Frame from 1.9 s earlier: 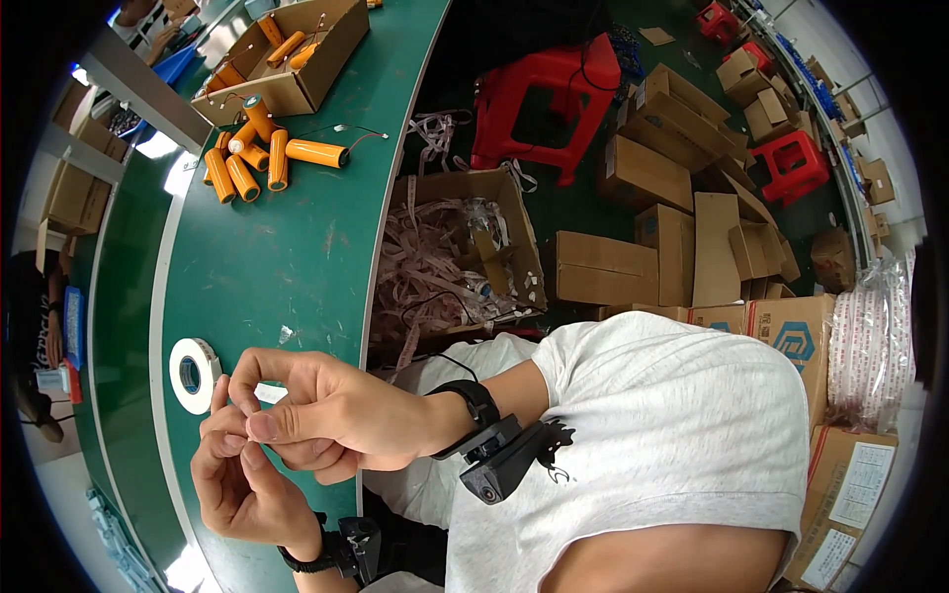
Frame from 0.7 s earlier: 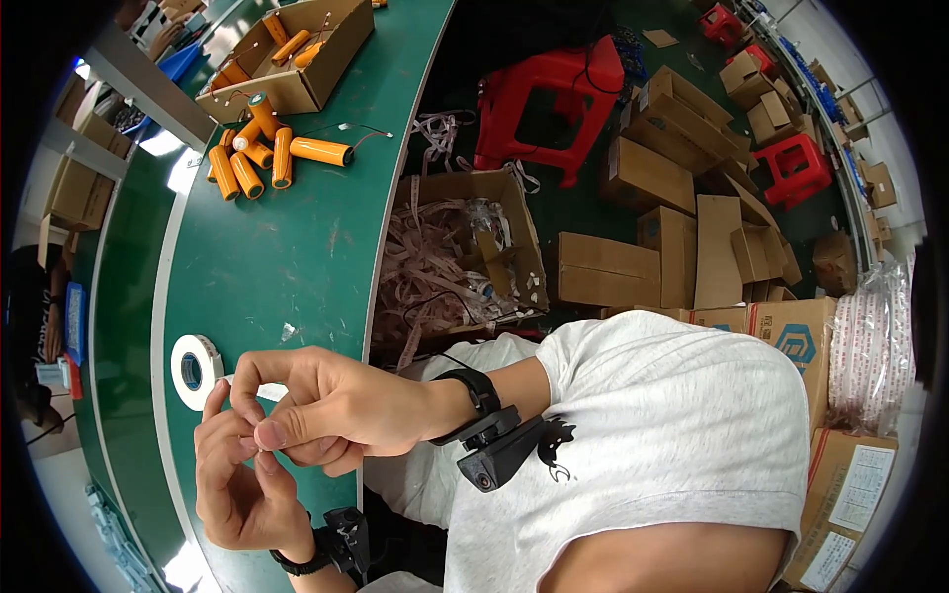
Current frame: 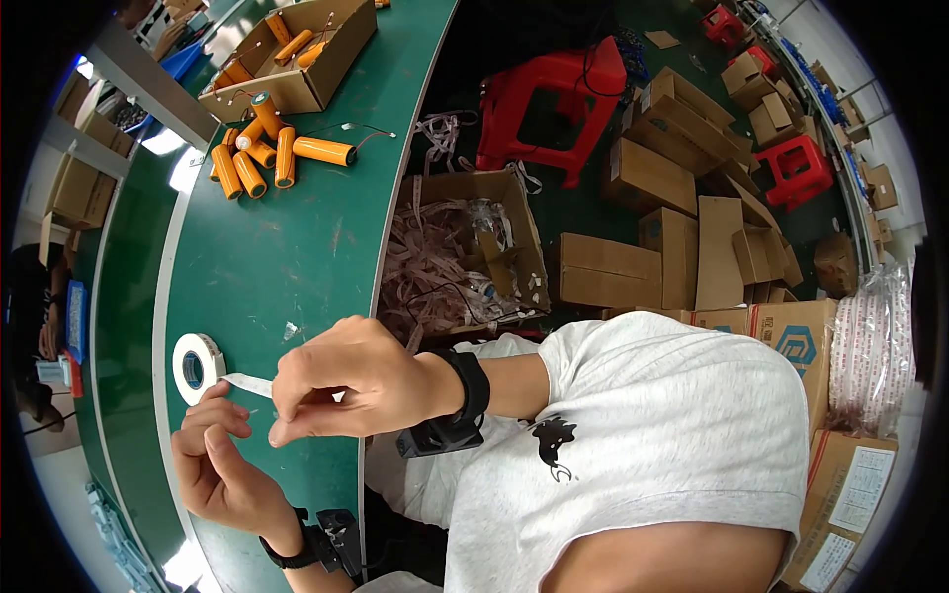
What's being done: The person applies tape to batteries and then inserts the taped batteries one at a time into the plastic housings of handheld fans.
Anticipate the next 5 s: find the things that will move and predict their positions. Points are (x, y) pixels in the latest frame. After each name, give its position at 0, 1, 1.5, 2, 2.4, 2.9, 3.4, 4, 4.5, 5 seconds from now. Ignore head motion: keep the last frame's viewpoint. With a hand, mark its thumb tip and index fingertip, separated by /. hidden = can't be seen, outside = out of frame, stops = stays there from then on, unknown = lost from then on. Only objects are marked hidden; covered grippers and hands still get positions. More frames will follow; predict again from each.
white tape roll: (197, 368) (197, 368) (197, 368) (197, 365) (201, 374) (157, 449) (175, 499) (189, 474) (198, 454) (215, 401)
orange battery: (325, 151) (325, 151) (308, 168) (226, 258) (249, 282) (208, 417) (206, 344) (163, 449) (170, 405) (151, 203)
left hand: (217, 424)/(224, 424) (313, 462)/(299, 453) (231, 372)/(218, 355) (239, 400)/(207, 360) (223, 390)/(197, 367) (194, 450)/(163, 451) (207, 484)/(179, 483) (227, 465)/(194, 465) (234, 437)/(208, 442) (250, 404)/(233, 392)
right hand: (277, 445)/(292, 417) (311, 470)/(309, 429) (304, 172)/(298, 159) (248, 278)/(222, 286) (235, 307)/(242, 297) (227, 454)/(228, 442) (200, 360)/(218, 360) (188, 454)/(189, 439) (165, 388)/(167, 387) (156, 175)/(151, 179)

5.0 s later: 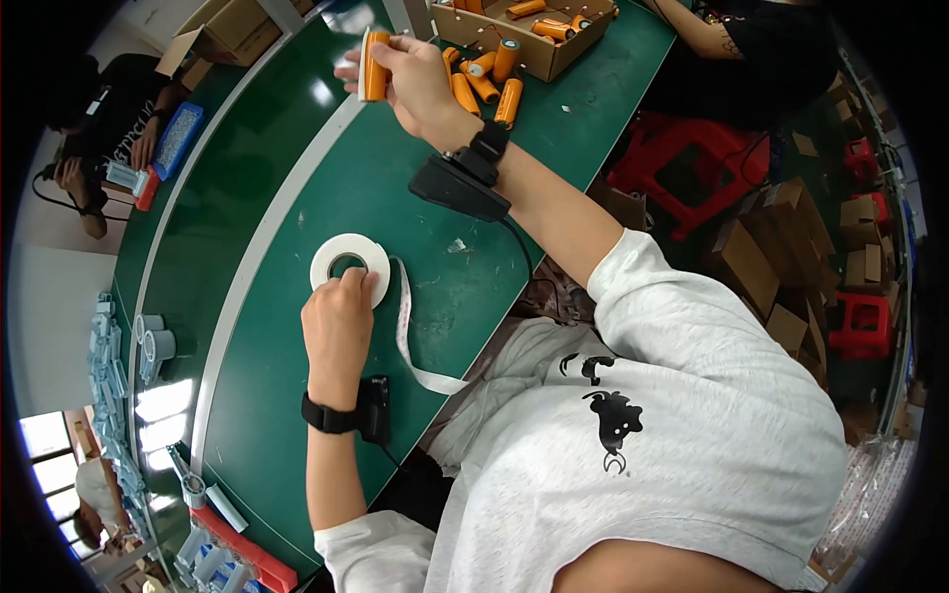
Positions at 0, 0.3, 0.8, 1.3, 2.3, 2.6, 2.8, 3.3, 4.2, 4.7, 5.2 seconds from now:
orange battery: (375, 65) (378, 94) (393, 96) (364, 157) (289, 389) (284, 391) (289, 399) (267, 386) hidden hidden (297, 377)
light blue fan housing: (156, 351) (163, 334) (169, 321) (261, 411) (297, 390) (288, 402) (285, 407) (290, 396) (290, 396) (285, 405) (278, 390)
light blue fan housing: (147, 328) (149, 328) (151, 329) (270, 450) (239, 460) stops
left hand: (372, 288)/(359, 270) (162, 303)/(141, 270) (183, 349)/(166, 346) (260, 406)/(205, 389) (292, 396)/(284, 385) (257, 393)/(260, 381) (254, 395)/(260, 386) (268, 381)/(269, 378) (268, 379)/(271, 376) (268, 383)/(269, 377) (271, 396)/(250, 361)
right hand: (386, 44)/(373, 45) (388, 74)/(378, 76) (386, 81)/(377, 83) (348, 141)/(344, 136) (299, 370)/(270, 365) (301, 374)/(280, 377) (306, 377)/(291, 379) (295, 367)/(274, 362) (303, 370)/(290, 371) (319, 383)/(301, 378) (331, 379)/(321, 360)

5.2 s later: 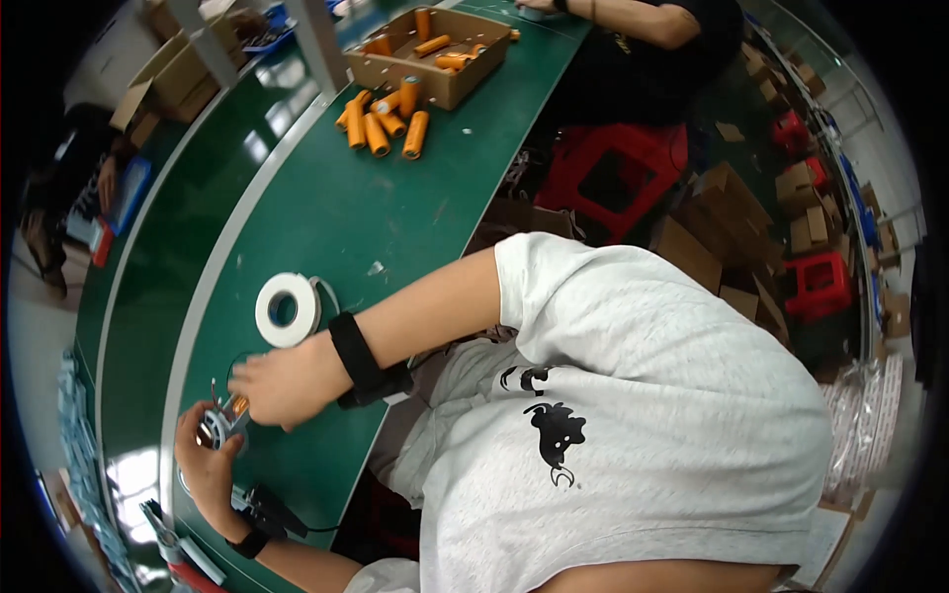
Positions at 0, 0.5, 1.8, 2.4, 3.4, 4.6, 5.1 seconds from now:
white tape roll: (288, 310) (288, 310) (285, 303) (250, 311) (228, 336) (294, 329) (310, 291)
orange battery: (237, 408) (162, 248) (219, 169) (219, 169) (219, 169) hidden hidden
orange battery: (415, 133) hidden (362, 254) (372, 255) (321, 261) (285, 155) (302, 261)
light blue fan housing: (222, 424) (158, 265) (263, 117) stops
light blue fan housing: (189, 486) (189, 486) (189, 486) (189, 486) (189, 486) (189, 486) (253, 479)
left hand: (224, 443)/(200, 409) (163, 276)/(139, 267) (300, 322)/(281, 306) (274, 329)/(233, 291) (259, 346)/(233, 324) (317, 341)/(303, 330) (215, 455)/(197, 439)
right hand: (274, 417)/(264, 400) (389, 149)/(403, 139) (347, 271)/(331, 242) (380, 251)/(369, 242) (299, 269)/(306, 273) (277, 129)/(265, 135) (281, 233)/(269, 238)

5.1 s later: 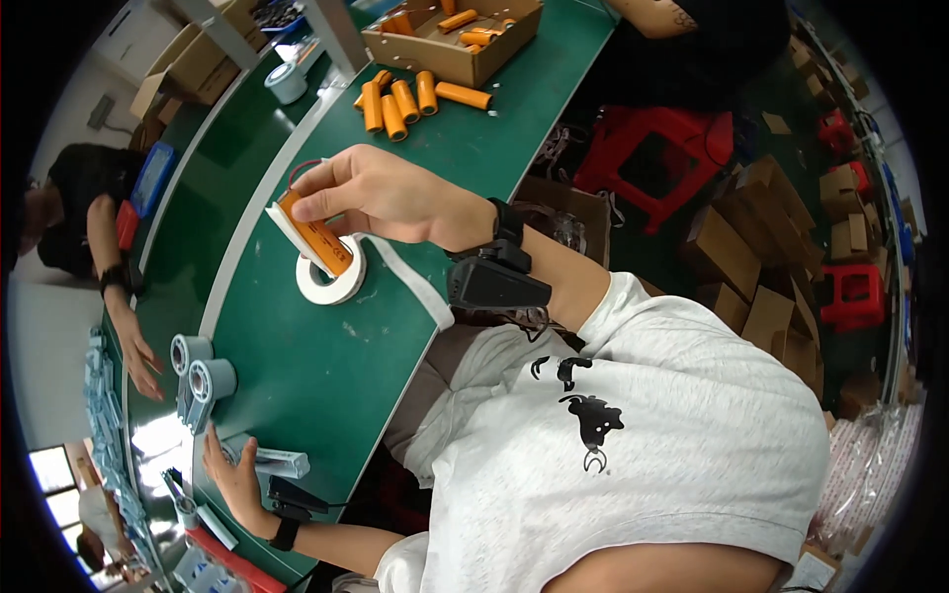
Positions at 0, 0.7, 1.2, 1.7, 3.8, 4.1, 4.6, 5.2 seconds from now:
orange battery: (314, 233) (276, 436) (300, 415) (274, 435) (301, 407) (305, 415) (287, 383) (235, 180)
orange battery: (463, 96) (463, 96) (463, 96) (463, 96) (463, 96) (463, 96) (469, 104) (477, 115)
light blue fan housing: (261, 460) (284, 442) (283, 440) (281, 448) (285, 425) (292, 432) (280, 391) (229, 192)
left hand: (228, 431)/(212, 414) (301, 443)/(286, 432) (288, 438)/(284, 431) (277, 433)/(271, 421) (302, 429)/(286, 416) (293, 451)/(282, 432) (276, 431)/(239, 396) (218, 204)/(216, 193)
right hand: (294, 204)/(283, 210) (278, 423)/(261, 418) (292, 395)/(280, 390) (299, 418)/(288, 417) (324, 412)/(306, 406) (317, 426)/(306, 415) (461, 105)/(464, 98) (487, 130)/(483, 107)

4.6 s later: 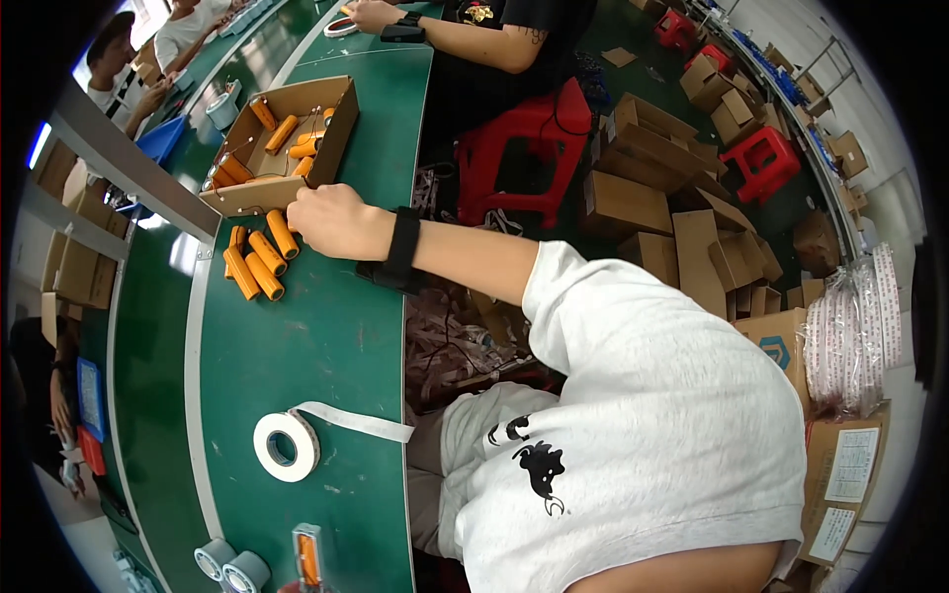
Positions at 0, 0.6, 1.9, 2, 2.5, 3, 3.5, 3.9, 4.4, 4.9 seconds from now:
white tape roll: (286, 445) (286, 445) (286, 445) (286, 445) (223, 533) (257, 561) (266, 539) (258, 521) (289, 497) (298, 506)
orange battery: (308, 559) (156, 387) (158, 324) (158, 324) (158, 324) (158, 324) hidden hidden hidden hidden
orange battery: (314, 237) (326, 240) (271, 401) (285, 377) (296, 438) (274, 477) (247, 505) (240, 474) (191, 339) (232, 438)
light blue fan housing: (308, 571) (158, 407) (154, 371) stops
left hand: (322, 589)/(277, 579) (154, 414)/(146, 404) (262, 436)/(245, 430) (282, 450)/(258, 442) (255, 518)/(228, 526) (285, 554)/(257, 554) (297, 534)/(269, 532) (287, 505)/(264, 508) (322, 487)/(302, 478) outside/(267, 584)
right hand: (308, 232)/(307, 223) (342, 250)/(328, 229) (271, 420)/(258, 392) (272, 388)/(263, 361) (302, 477)/(307, 459) (275, 489)/(277, 484) (254, 509)/(248, 496) (223, 465)/(220, 463) (187, 303)/(178, 303) (229, 441)/(201, 420)

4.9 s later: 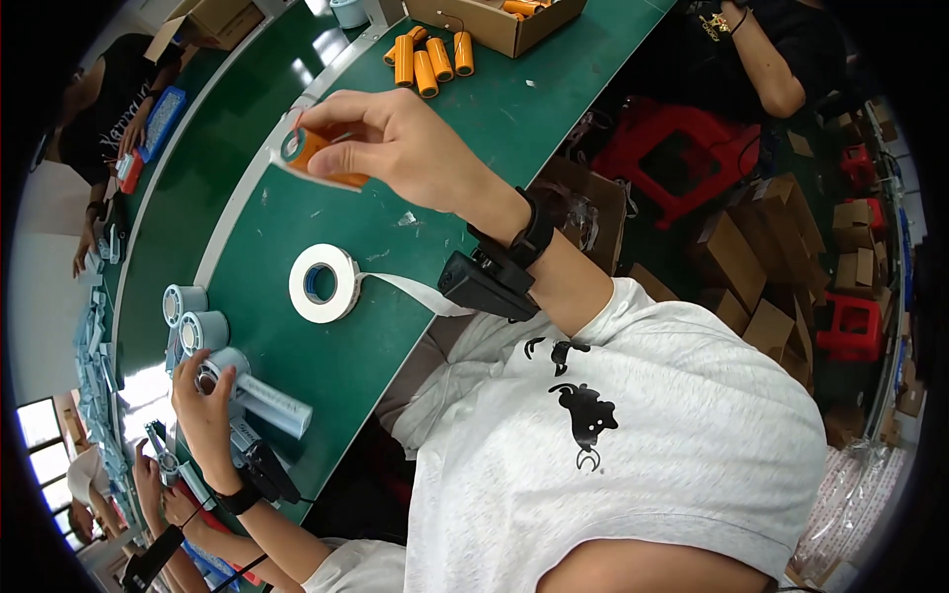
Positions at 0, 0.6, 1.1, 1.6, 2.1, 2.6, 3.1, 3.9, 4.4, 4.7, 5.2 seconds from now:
orange battery: (322, 157) (301, 320) (294, 353) (303, 336) (313, 348) (305, 381) (308, 378) (314, 372) (322, 367) (320, 372) (215, 306)
light blue fan housing: (252, 388) (297, 381) (310, 387) (306, 391) (305, 402) (298, 421) (295, 419) (303, 405) (311, 397) (312, 396) (209, 331)
left hand: (239, 380)/(218, 355) (296, 406)/(278, 385) (310, 401)/(302, 379) (281, 403)/(277, 390) (306, 392)/(294, 389) (298, 393)/(286, 390) (290, 387)/(279, 371) (300, 381)/(294, 374) (306, 390)/(298, 373) (304, 385)/(298, 365) (166, 352)/(163, 333)
right hand: (313, 161)/(297, 132) (291, 320)/(273, 308) (302, 361)/(271, 353) (315, 342)/(298, 334) (322, 355)/(311, 356) (322, 367)/(311, 376) (338, 371)/(311, 378) (327, 349)/(328, 348) (306, 298)/(301, 291) (348, 374)/(339, 351) (423, 81)/(434, 72)

